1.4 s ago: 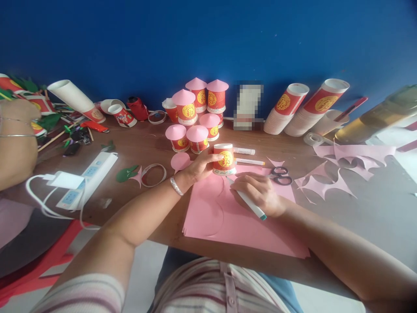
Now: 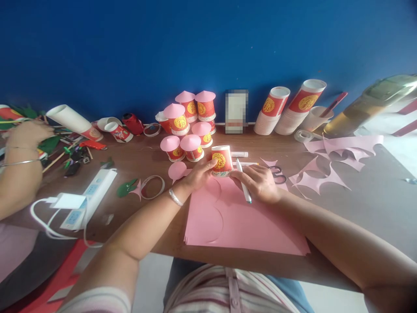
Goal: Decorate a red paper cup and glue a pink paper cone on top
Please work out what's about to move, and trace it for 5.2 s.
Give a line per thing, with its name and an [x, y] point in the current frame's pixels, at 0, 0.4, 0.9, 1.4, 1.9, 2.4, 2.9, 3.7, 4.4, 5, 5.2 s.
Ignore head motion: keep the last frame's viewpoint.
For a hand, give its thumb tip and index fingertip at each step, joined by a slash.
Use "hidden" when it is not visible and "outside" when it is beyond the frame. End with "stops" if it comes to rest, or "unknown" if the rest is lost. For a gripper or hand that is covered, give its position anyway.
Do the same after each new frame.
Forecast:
white marker with teal end: [244, 182] [242, 182] [254, 174] [254, 169] [259, 164] [258, 166] [246, 180] [250, 186] [253, 184] [243, 187] [245, 187]
left hand: [219, 158]/[227, 156] [223, 164]/[229, 158] [216, 161]/[223, 158] [218, 162]/[224, 157] [221, 164]/[226, 155] [216, 162]/[225, 157] [226, 169]/[230, 160] [227, 171]/[227, 163] [228, 172]/[227, 164] [233, 175]/[228, 170] [233, 174]/[228, 169]
right hand: [235, 175]/[232, 176] [236, 175]/[229, 177] [238, 166]/[234, 162] [239, 163]/[234, 158] [243, 156]/[245, 156] [242, 160]/[241, 161] [233, 173]/[229, 167] [238, 175]/[235, 175] [239, 173]/[235, 172] [235, 179]/[226, 176] [236, 177]/[228, 176]

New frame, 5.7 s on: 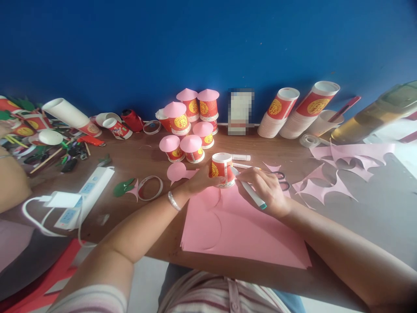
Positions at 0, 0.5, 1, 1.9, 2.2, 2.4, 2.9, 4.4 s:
white marker with teal end: [251, 192] [252, 191] [251, 194] [240, 199] [239, 196] [239, 198] [240, 201] [249, 195]
right hand: [242, 179]/[234, 180] [242, 179]/[233, 178] [240, 181]/[234, 182] [234, 188]/[228, 189] [238, 188]/[227, 187] [237, 189]/[226, 189] [236, 190]/[226, 190] [242, 183]/[234, 183]

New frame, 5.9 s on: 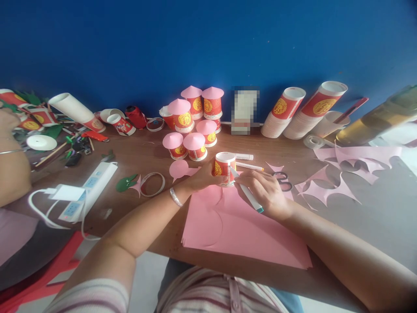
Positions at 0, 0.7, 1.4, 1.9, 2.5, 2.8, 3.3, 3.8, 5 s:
red paper cup with gold emblem: [225, 168] [224, 167] [225, 167] [224, 167] [224, 167] [223, 166] [222, 163] [225, 158] [227, 164]
white marker with teal end: [249, 195] [248, 199] [244, 198] [249, 195] [251, 194] [252, 196] [242, 182] [247, 173] [242, 192]
left hand: [235, 181]/[229, 175] [232, 178]/[229, 174] [235, 180]/[229, 173] [234, 179]/[230, 172] [232, 177]/[230, 170] [229, 175]/[231, 167] [236, 176]/[227, 169] [225, 163]/[233, 156] [237, 175]/[228, 162]
right hand: [244, 183]/[232, 182] [240, 187]/[233, 190] [238, 187]/[230, 187] [243, 183]/[233, 183] [244, 182]/[233, 180] [244, 182]/[234, 183] [237, 183]/[227, 177] [249, 173]/[236, 171] [236, 183]/[230, 182]

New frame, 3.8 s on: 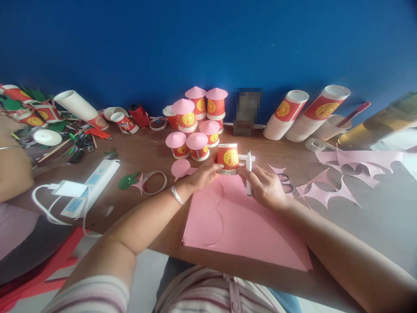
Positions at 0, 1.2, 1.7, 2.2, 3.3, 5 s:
white marker with teal end: [249, 174] [245, 192] [241, 190] [243, 190] [248, 191] [237, 193]
left hand: [228, 163]/[236, 156] [239, 175]/[230, 163] [240, 177]/[231, 164] [241, 177]/[229, 168] [239, 174]/[232, 166] [241, 176]/[228, 168]
right hand: [251, 174]/[239, 172] [238, 184]/[232, 182] [237, 183]/[229, 181] [239, 182]/[231, 179] [245, 182]/[236, 181] [238, 185]/[229, 185]

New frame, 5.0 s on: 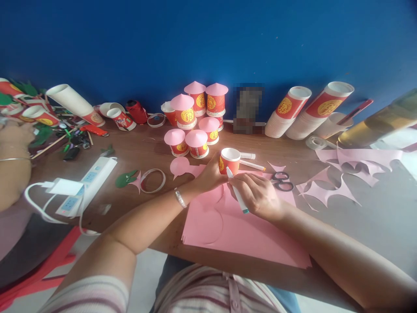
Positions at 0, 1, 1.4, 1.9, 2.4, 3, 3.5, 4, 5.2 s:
white marker with teal end: [237, 191] [237, 193] [241, 192] [244, 191] [246, 192] [248, 190] [247, 191] [246, 191] [244, 189]
right hand: [238, 183]/[229, 183] [239, 185]/[228, 185] [241, 184]/[232, 184] [244, 182]/[234, 182] [245, 181]/[236, 181] [245, 180]/[236, 178] [247, 180]/[235, 180] [245, 181]/[235, 180] [245, 182]/[231, 176]

